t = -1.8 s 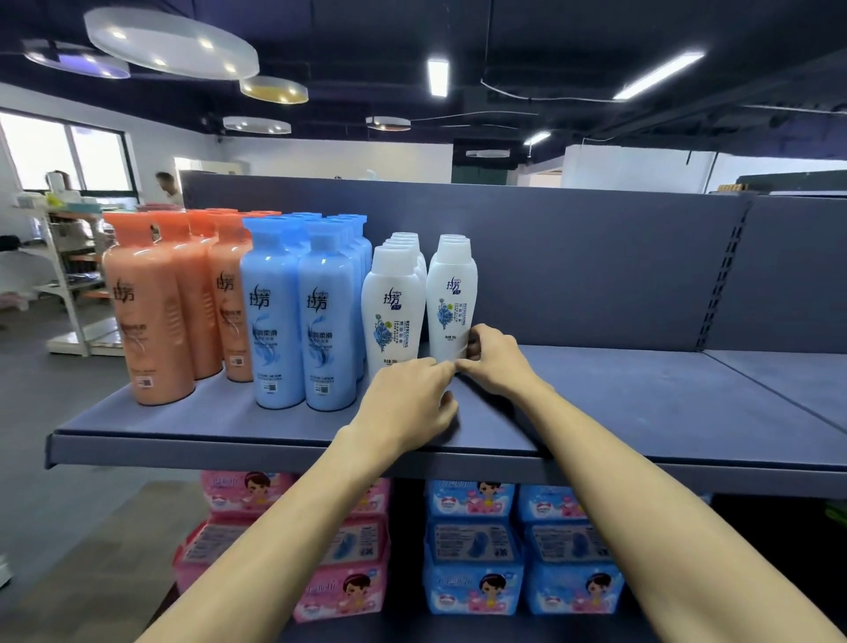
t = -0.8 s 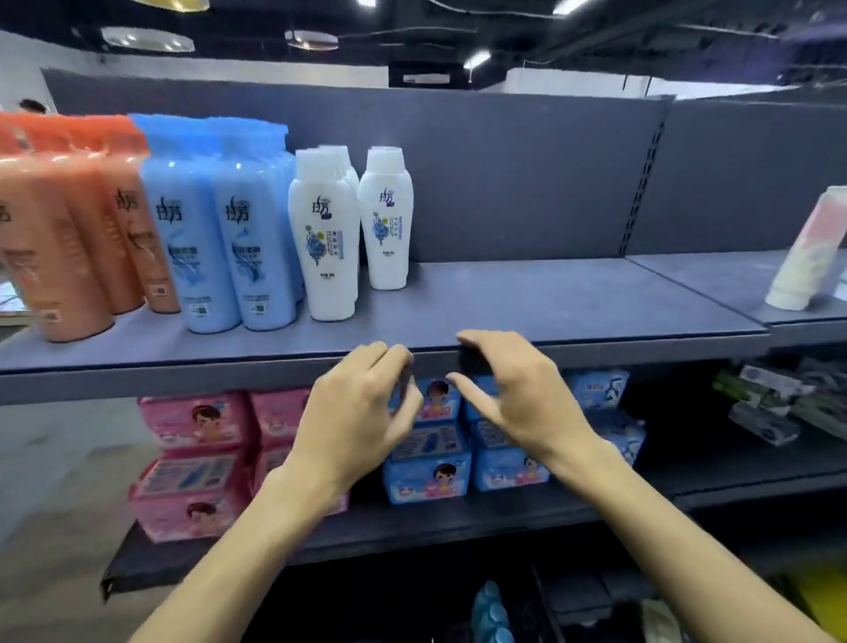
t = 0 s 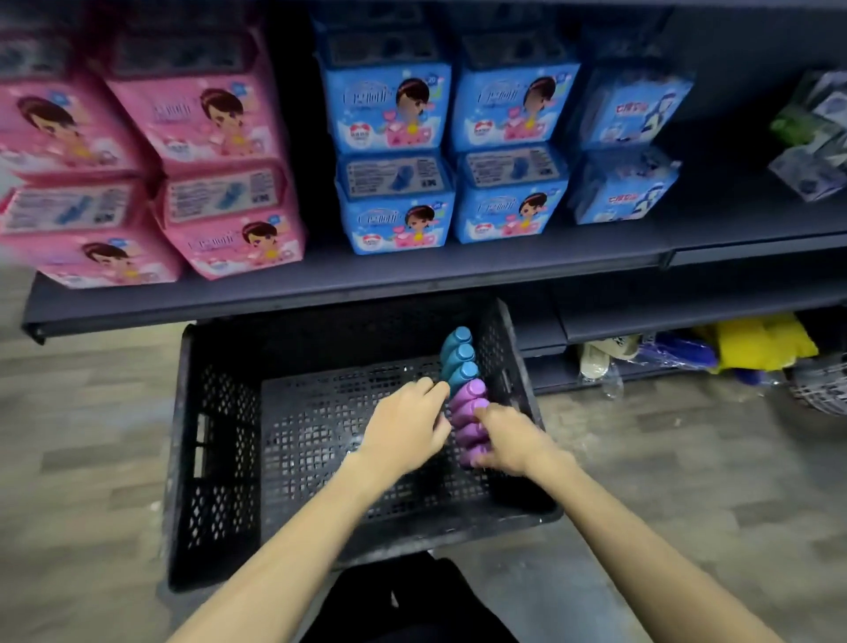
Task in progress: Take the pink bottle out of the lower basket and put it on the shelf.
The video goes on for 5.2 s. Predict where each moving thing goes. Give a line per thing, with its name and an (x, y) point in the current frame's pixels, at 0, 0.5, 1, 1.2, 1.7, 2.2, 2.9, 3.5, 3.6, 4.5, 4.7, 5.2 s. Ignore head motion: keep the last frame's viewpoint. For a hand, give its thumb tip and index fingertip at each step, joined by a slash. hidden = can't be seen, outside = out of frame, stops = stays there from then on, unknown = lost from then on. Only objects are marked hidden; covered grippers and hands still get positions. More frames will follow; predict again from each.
pink bottle: (472, 455) (466, 458) (458, 461) (441, 430) (408, 283) outside outside outside outside outside outside outside
left hand: (443, 412)/(440, 399) (421, 454)/(419, 439) (409, 454)/(406, 442) (402, 425)/(399, 416) (361, 268)/(363, 262) outside outside outside outside outside outside outside
right hand: (475, 456)/(472, 426) (470, 452)/(474, 451) (469, 458)/(469, 444) (454, 439)/(449, 414) (410, 276)/(424, 235) outside outside outside outside outside outside outside

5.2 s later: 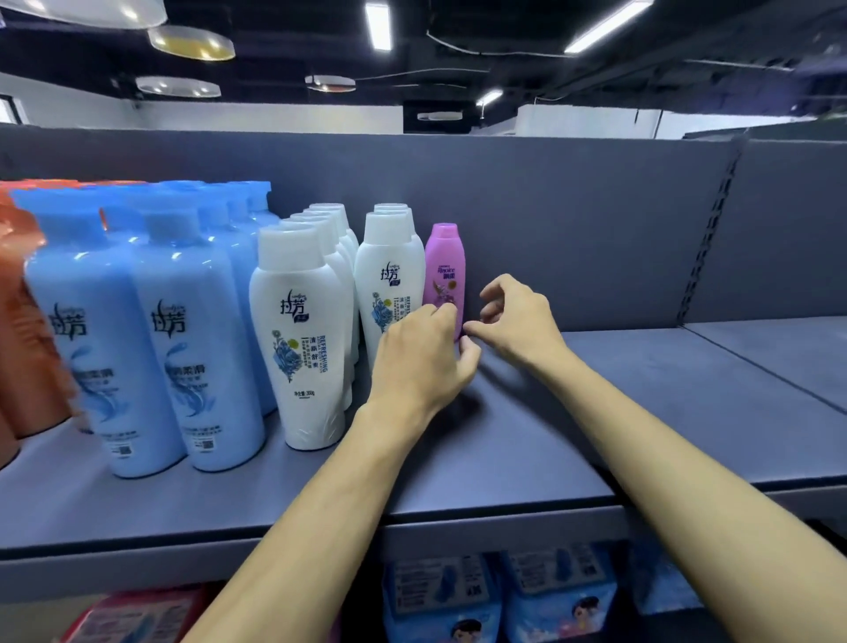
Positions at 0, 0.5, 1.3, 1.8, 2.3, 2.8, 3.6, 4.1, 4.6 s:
pink bottle: outside outside outside outside outside outside outside outside (524, 556)
left hand: (465, 335)/(445, 340) (515, 397)/(482, 404) outside outside outside outside outside outside (443, 498)/(409, 490)
right hand: (466, 323)/(484, 301) (509, 379)/(533, 349) outside outside outside outside outside outside/(493, 638) (515, 396)/(532, 344)

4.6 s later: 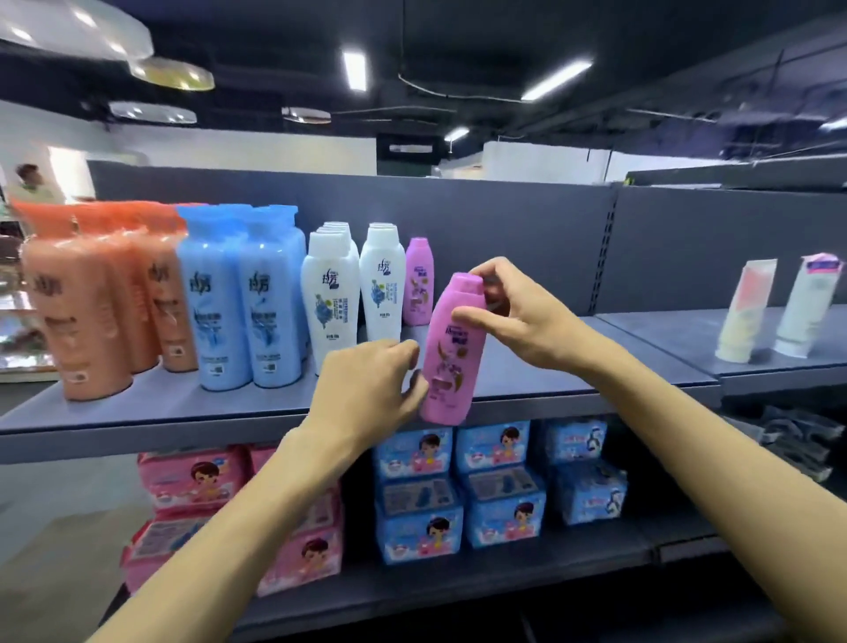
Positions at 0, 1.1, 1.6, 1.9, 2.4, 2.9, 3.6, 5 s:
pink bottle: (453, 350) (442, 317) (423, 296) stops
left hand: (421, 370)/(402, 370) (427, 348)/(411, 349) (431, 333)/(420, 336) (431, 329)/(424, 329) (425, 328)/(418, 330) (444, 331)/(434, 326) (449, 342)/(432, 337) outside
right hand: (455, 312)/(466, 291) (442, 361)/(451, 336) (427, 334)/(440, 321) (419, 325)/(435, 316) (418, 323)/(433, 318) (448, 326)/(465, 305) (455, 343)/(470, 317) outside

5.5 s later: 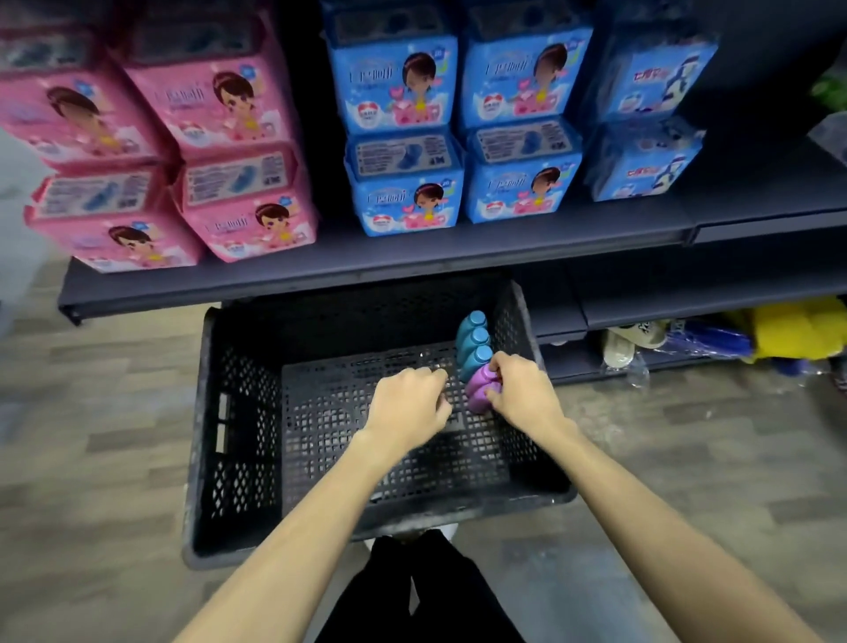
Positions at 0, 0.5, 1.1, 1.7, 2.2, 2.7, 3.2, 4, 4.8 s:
pink bottle: (483, 396) (483, 396) (476, 405) (466, 404) (447, 354) (437, 301) (420, 223) (394, 86) outside
left hand: (444, 394)/(435, 390) (451, 399)/(446, 394) (446, 414)/(444, 409) (414, 400)/(412, 398) (404, 365)/(402, 360) (399, 310)/(396, 297) (377, 237)/(371, 223) (332, 45)/(316, 36) outside
right hand: (492, 390)/(495, 374) (490, 403)/(495, 371) (496, 411)/(493, 393) (466, 414)/(471, 395) (445, 361)/(461, 340) (435, 304)/(451, 273) (417, 219)/(427, 179) (386, 56)/(408, 17) unknown

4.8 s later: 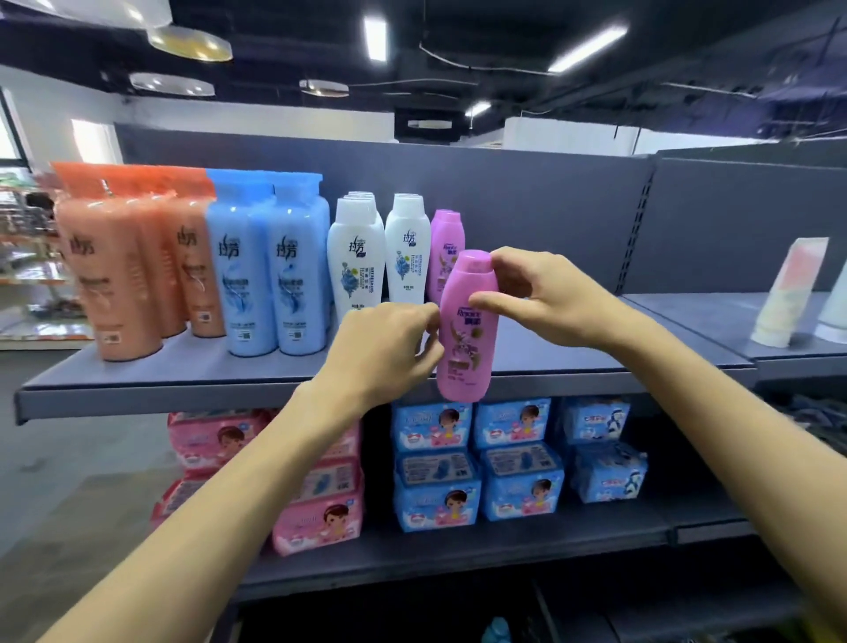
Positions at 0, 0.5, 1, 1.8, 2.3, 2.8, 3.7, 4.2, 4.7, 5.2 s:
pink bottle: (467, 326) (465, 296) (465, 292) (481, 281) (484, 281) (490, 280) (499, 274) (473, 266) (458, 263) (455, 259)
left hand: (437, 337)/(427, 336) (478, 311)/(439, 300) (479, 321)/(439, 319) (492, 316)/(453, 307) (487, 327)/(472, 316) (488, 322)/(472, 309) (512, 316)/(472, 298) (485, 310)/(448, 294) (470, 303)/(436, 294) (462, 300)/(433, 289)
right hand: (472, 298)/(470, 277) (468, 268)/(469, 252) (470, 302)/(471, 267) (500, 312)/(492, 284) (492, 305)/(490, 295) (499, 321)/(504, 307) (518, 316)/(517, 296) (508, 310)/(505, 292) (496, 297)/(490, 279) (494, 296)/(486, 283)

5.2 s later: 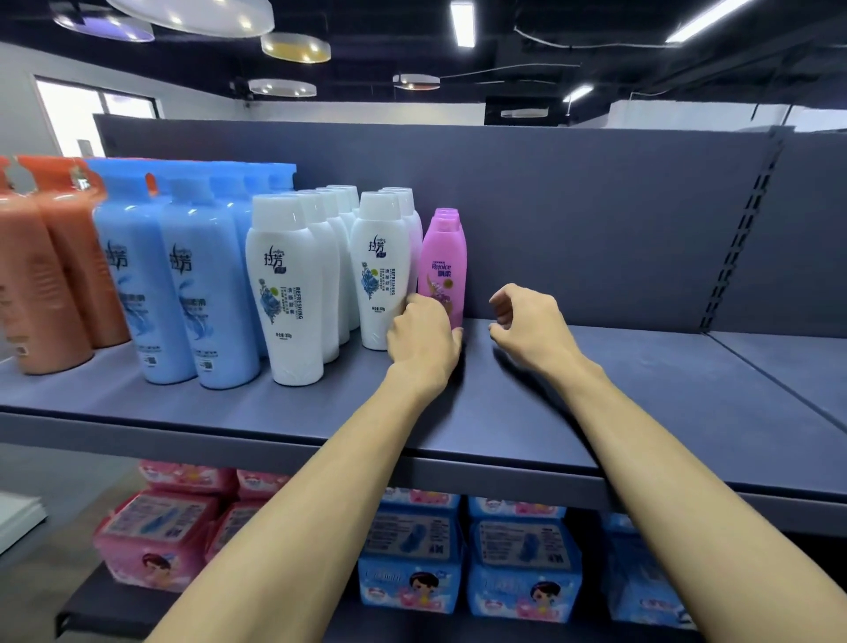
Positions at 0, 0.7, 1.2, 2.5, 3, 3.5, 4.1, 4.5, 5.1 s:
pink bottle: hidden hidden hidden outside outside outside outside outside (433, 614)
left hand: (455, 327)/(418, 310) (421, 334)/(426, 325) (430, 348)/(420, 338) outside outside outside outside outside (398, 601)/(396, 571)
right hand: (500, 326)/(494, 307) (491, 333)/(487, 315) (485, 335)/(486, 314) outside outside outside outside outside (435, 601)/(465, 582)

